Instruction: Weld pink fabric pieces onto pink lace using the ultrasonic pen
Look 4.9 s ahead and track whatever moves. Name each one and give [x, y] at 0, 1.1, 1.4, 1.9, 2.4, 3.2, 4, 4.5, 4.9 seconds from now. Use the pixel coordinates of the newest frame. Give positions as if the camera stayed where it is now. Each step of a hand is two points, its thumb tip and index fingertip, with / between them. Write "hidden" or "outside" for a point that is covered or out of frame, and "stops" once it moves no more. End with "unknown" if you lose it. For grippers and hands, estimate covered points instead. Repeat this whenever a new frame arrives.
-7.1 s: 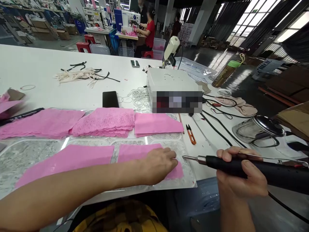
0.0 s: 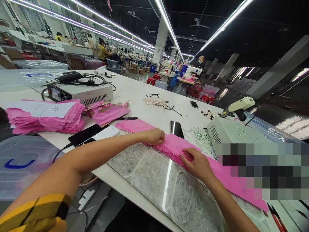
pink lace piece: [175, 144] [155, 173] stops
pink lace piece: hidden hidden [177, 146] [177, 146] [177, 146] [179, 145] [175, 142] [172, 144] [191, 145]
right hand: [181, 154]/[181, 152] [177, 195]/[170, 193] [176, 159]/[175, 156] [176, 157]/[175, 154] [177, 156]/[175, 155] [177, 155]/[175, 156] [163, 148]/[164, 148] [175, 137]/[176, 141] [197, 133]/[198, 136]

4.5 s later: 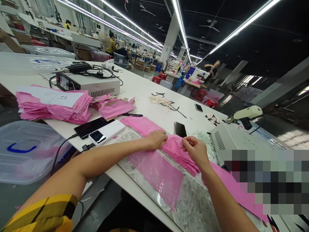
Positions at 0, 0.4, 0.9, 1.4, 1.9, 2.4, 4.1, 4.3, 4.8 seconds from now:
pink lace piece: [177, 145] [197, 148] [235, 208] [232, 221] [226, 227] stops
left hand: [168, 144]/[168, 140] [198, 157]/[189, 150] [200, 197]/[197, 196] [204, 220]/[209, 210] [209, 182]/[205, 183] [210, 180]/[210, 173] [215, 176]/[214, 169] [214, 176]/[212, 169] [211, 175]/[209, 169]
right hand: [182, 138]/[182, 143] [206, 136]/[206, 140] outside outside outside [267, 229]/outside [213, 177]/[212, 178] stops

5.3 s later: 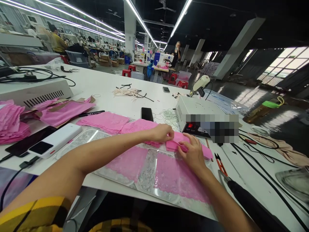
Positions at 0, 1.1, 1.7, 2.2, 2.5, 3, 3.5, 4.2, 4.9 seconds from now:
plain pink fabric piece: [188, 143] [183, 173] [190, 187] [176, 186] [170, 179] [162, 180] stops
plain pink fabric piece: hidden [182, 173] [181, 176] [169, 171] [134, 157] [129, 160] stops
left hand: [174, 140]/[173, 137] [161, 182]/[157, 186] [172, 175]/[177, 171] [166, 156]/[170, 151] [127, 146]/[133, 140] [116, 155]/[122, 147] [107, 153]/[113, 153] [104, 151]/[105, 151] [101, 153]/[102, 155]
right hand: [179, 144]/[178, 144] [203, 197]/[199, 190] [201, 190]/[192, 177] [181, 167]/[174, 158] [181, 182]/[177, 173] [151, 157]/[152, 156] [149, 153]/[152, 157] [147, 151]/[149, 155] [148, 153]/[150, 154]

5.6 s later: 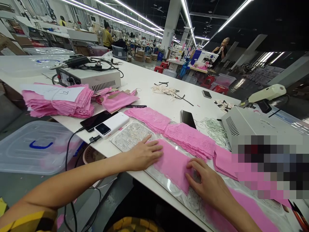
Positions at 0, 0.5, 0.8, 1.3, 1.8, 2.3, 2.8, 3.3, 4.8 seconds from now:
plain pink fabric piece: [239, 209] [239, 209] [238, 206] [252, 214] [250, 213] [240, 209] [237, 208] [243, 215] [243, 215]
plain pink fabric piece: [171, 164] [170, 161] [167, 149] stops
left hand: [159, 158]/[163, 156] [149, 155]/[156, 151] [167, 172]/[179, 169] [208, 211]/[238, 211] [203, 207]/[231, 208] [202, 204]/[227, 206] [204, 205]/[229, 208] outside outside
right hand: [188, 172]/[187, 170] [194, 188]/[185, 187] [250, 214]/[237, 203] outside outside outside outside outside unknown

